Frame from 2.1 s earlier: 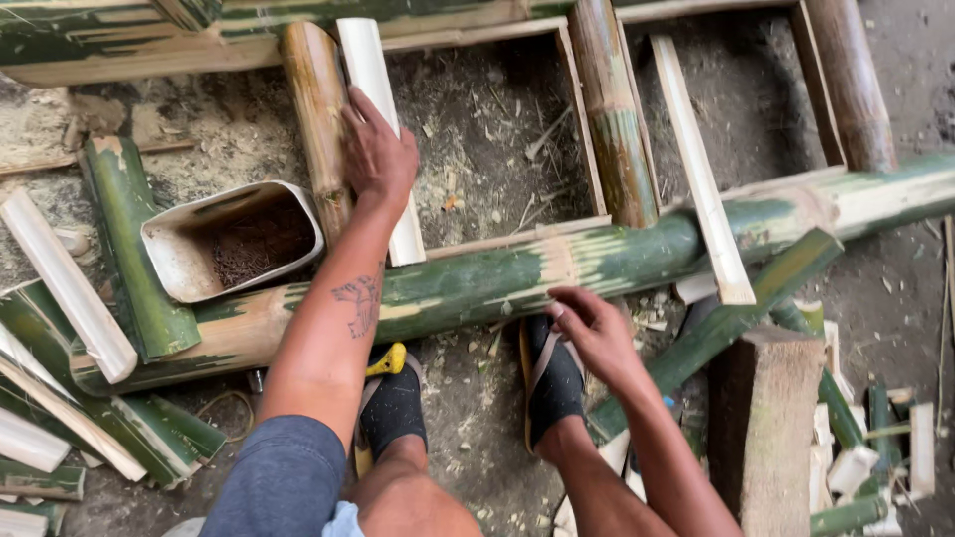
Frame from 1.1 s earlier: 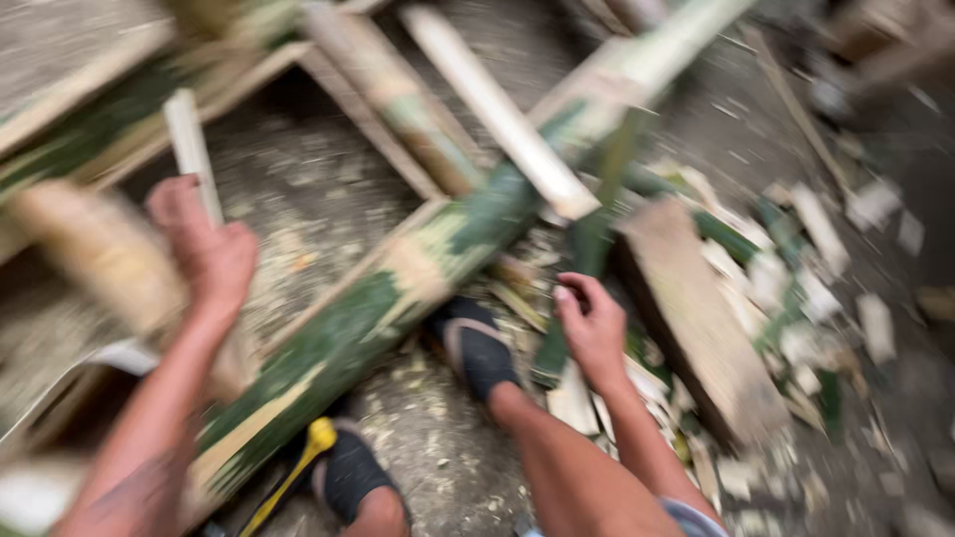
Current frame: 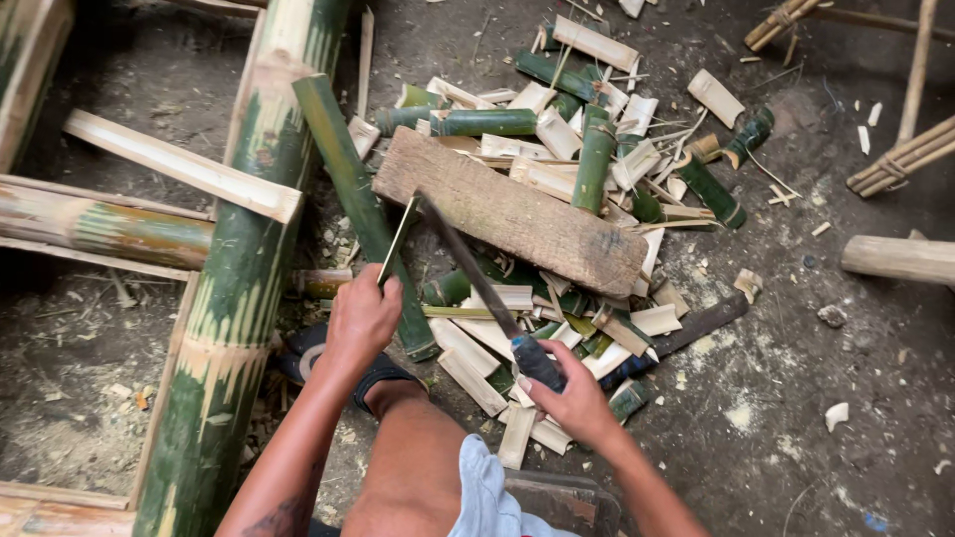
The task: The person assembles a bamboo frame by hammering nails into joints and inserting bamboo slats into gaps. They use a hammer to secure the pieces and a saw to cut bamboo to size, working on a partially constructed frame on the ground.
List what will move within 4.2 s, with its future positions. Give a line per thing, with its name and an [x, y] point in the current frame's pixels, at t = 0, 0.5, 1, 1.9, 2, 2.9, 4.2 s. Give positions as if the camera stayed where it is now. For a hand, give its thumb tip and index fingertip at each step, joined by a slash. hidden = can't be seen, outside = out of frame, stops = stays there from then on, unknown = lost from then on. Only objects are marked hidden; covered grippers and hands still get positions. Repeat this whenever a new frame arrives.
pale split bamboo slat: [391, 257] [459, 259] [456, 260] [455, 259] [452, 252] [231, 378] outside
machete with blue-banded handle: [480, 283] [508, 163] [506, 173] [486, 190] [478, 177] [458, 207] hidden
left hand: [392, 274]/[386, 280] [452, 277]/[439, 286] [451, 279]/[436, 287] [453, 272]/[438, 284] [449, 276]/[436, 282] [265, 322]/[255, 328] outside
right hand: [525, 383]/[530, 349] [500, 290]/[519, 279] [500, 293]/[514, 286] [496, 280]/[508, 268] [493, 283]/[505, 269] [414, 314]/[415, 279] outside

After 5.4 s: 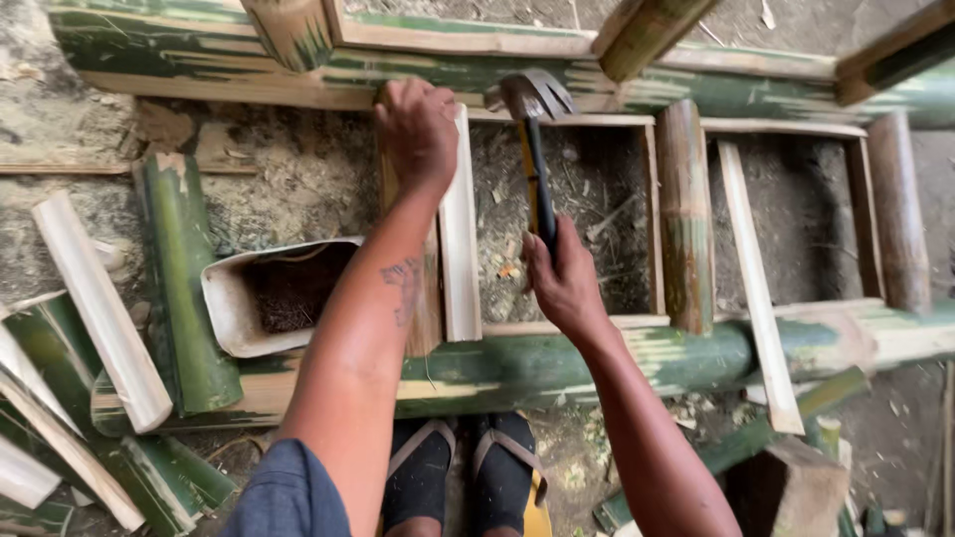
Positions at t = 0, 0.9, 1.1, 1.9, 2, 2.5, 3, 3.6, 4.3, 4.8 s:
claw hammer with yellow and black handle: [534, 167] [521, 149] [522, 142] [505, 131] [521, 115] [508, 128] [463, 236] [469, 336] [532, 357] [503, 355]
left hand: [459, 101]/[455, 108] [482, 203]/[452, 148] [473, 190]/[450, 139] [471, 191]/[451, 138] [473, 192]/[450, 140] [471, 196]/[452, 140] [353, 245]/[356, 257] [338, 296]/[326, 298] [430, 304]/[431, 305] [346, 286]/[347, 278]
right hand: [527, 225]/[528, 233] [524, 193]/[520, 212] [514, 183]/[512, 200] [509, 182]/[508, 201] [512, 171]/[509, 184] [512, 173]/[507, 196] [477, 289]/[483, 315] [488, 394]/[503, 405] [542, 421]/[553, 436] [517, 415]/[528, 429]

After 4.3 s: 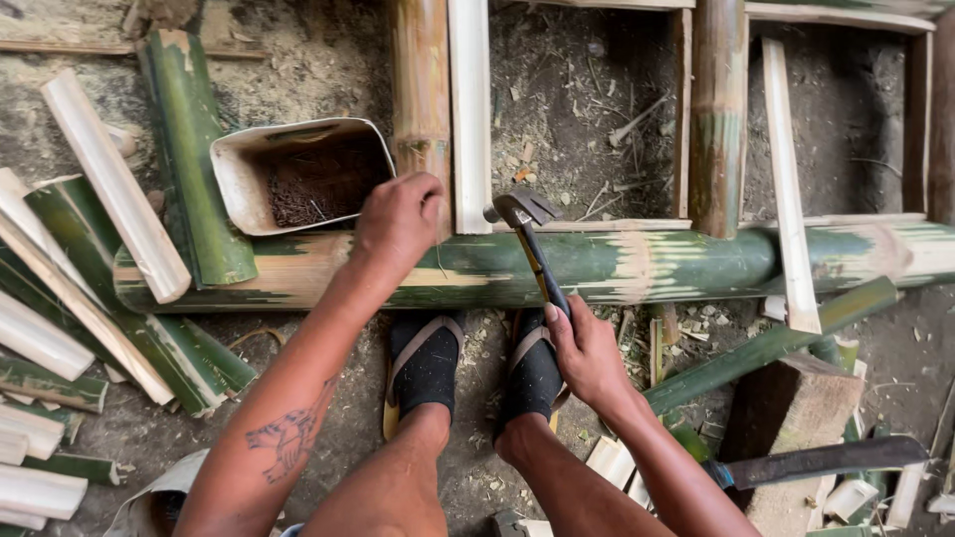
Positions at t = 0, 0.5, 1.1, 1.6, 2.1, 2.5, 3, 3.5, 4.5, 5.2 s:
claw hammer with yellow and black handle: [539, 264] [510, 260] [544, 271] [544, 280] [566, 290] [544, 283] [543, 273] [512, 279] [527, 165] [508, 156]
left hand: [436, 198]/[438, 199] [350, 189]/[352, 180] [466, 212]/[475, 212] [469, 222]/[471, 231] [445, 215]/[469, 180] [426, 221]/[465, 178] [385, 168]/[404, 154] [340, 198]/[335, 186] [467, 101]/[466, 119] [470, 99]/[467, 118]
right hand: [548, 317]/[558, 334] [523, 308]/[534, 326] [554, 318]/[564, 335] [553, 317]/[556, 329] [567, 328]/[563, 336] [547, 322]/[540, 317] [549, 321]/[539, 328] [523, 319]/[530, 331] [536, 213]/[532, 239] [513, 203]/[509, 226]

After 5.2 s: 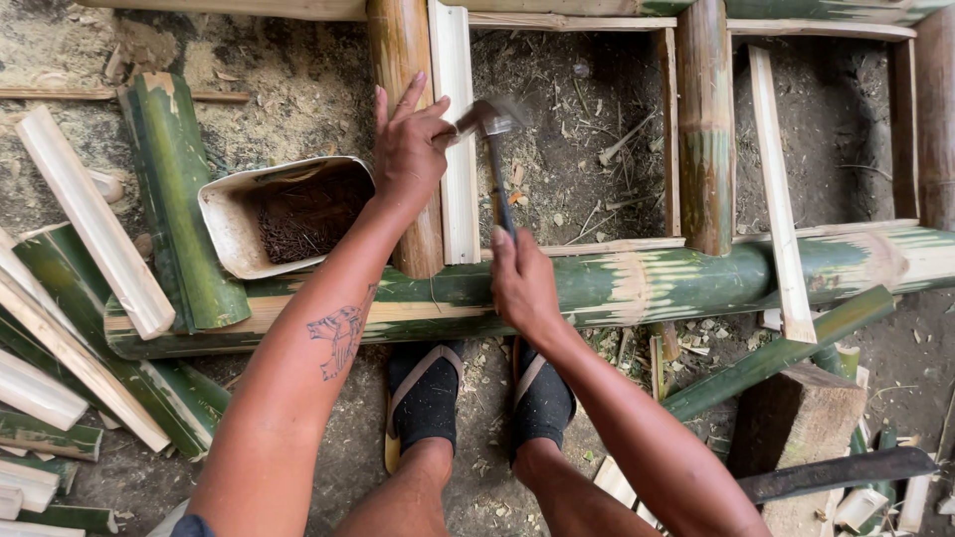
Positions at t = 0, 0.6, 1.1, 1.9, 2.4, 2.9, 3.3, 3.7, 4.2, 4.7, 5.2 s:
pale split bamboo slat: [95, 221] [95, 221] [95, 221] [95, 221] [46, 176] [367, 134] [501, 144] [490, 104] [511, 129] [684, 384] [730, 436]
machete with blue-banded handle: [813, 476] [813, 476] [813, 476] [813, 476] [813, 476] [813, 476] [813, 476] [813, 476] [813, 476] [820, 468] [845, 481]
claw hammer with yellow and black handle: [500, 179] [580, 174] [546, 170] [464, 310] [408, 381] [424, 372] stops
left hand: [457, 126]/[456, 145] [466, 187]/[436, 80] [460, 187]/[431, 81] [264, 181]/[247, 150] [101, 209]/[77, 195] [376, 192]/[399, 186] [474, 162]/[474, 144] [514, 119]/[478, 54] [549, 103]/[494, 39] [762, 387]/[766, 348] [721, 441]/[696, 425]
right hand: [504, 235]/[502, 257] [537, 235]/[519, 248] [525, 226]/[520, 240] [494, 351]/[499, 321] [438, 400]/[437, 373] [441, 286]/[442, 250] [500, 197]/[511, 209] [486, 182]/[493, 189] [507, 217]/[513, 212] [729, 447]/[759, 477] [724, 501]/[737, 508]

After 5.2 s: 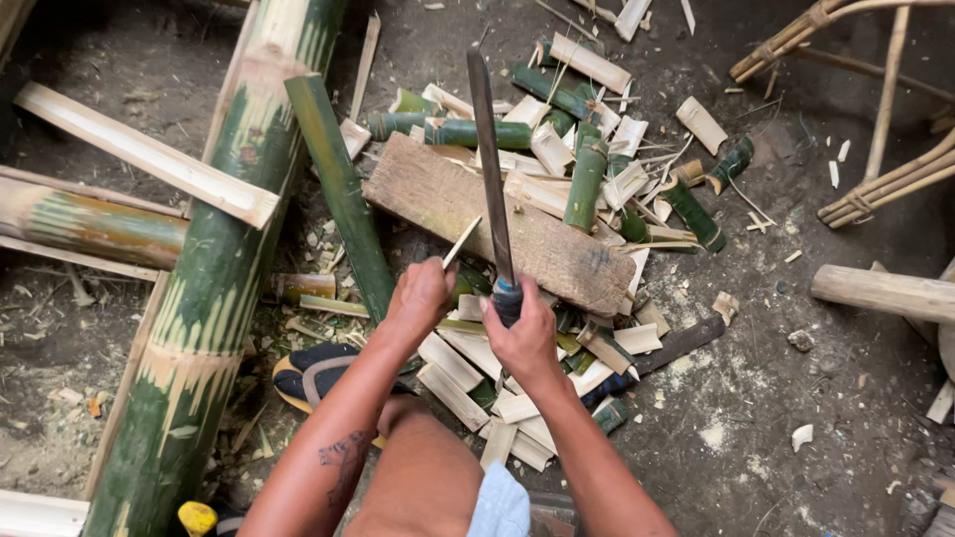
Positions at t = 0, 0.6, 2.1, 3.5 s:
pale split bamboo slat: [451, 257] [457, 258] [437, 267] outside
machete with blue-banded handle: [492, 179] [505, 181] [469, 212] [411, 313]
left hand: [455, 265]/[441, 278] [452, 271]/[441, 280] [439, 272]/[434, 274] outside
right hand: [492, 302]/[510, 283] [498, 292]/[515, 279] [474, 300]/[488, 285] [36, 532]/[61, 515]

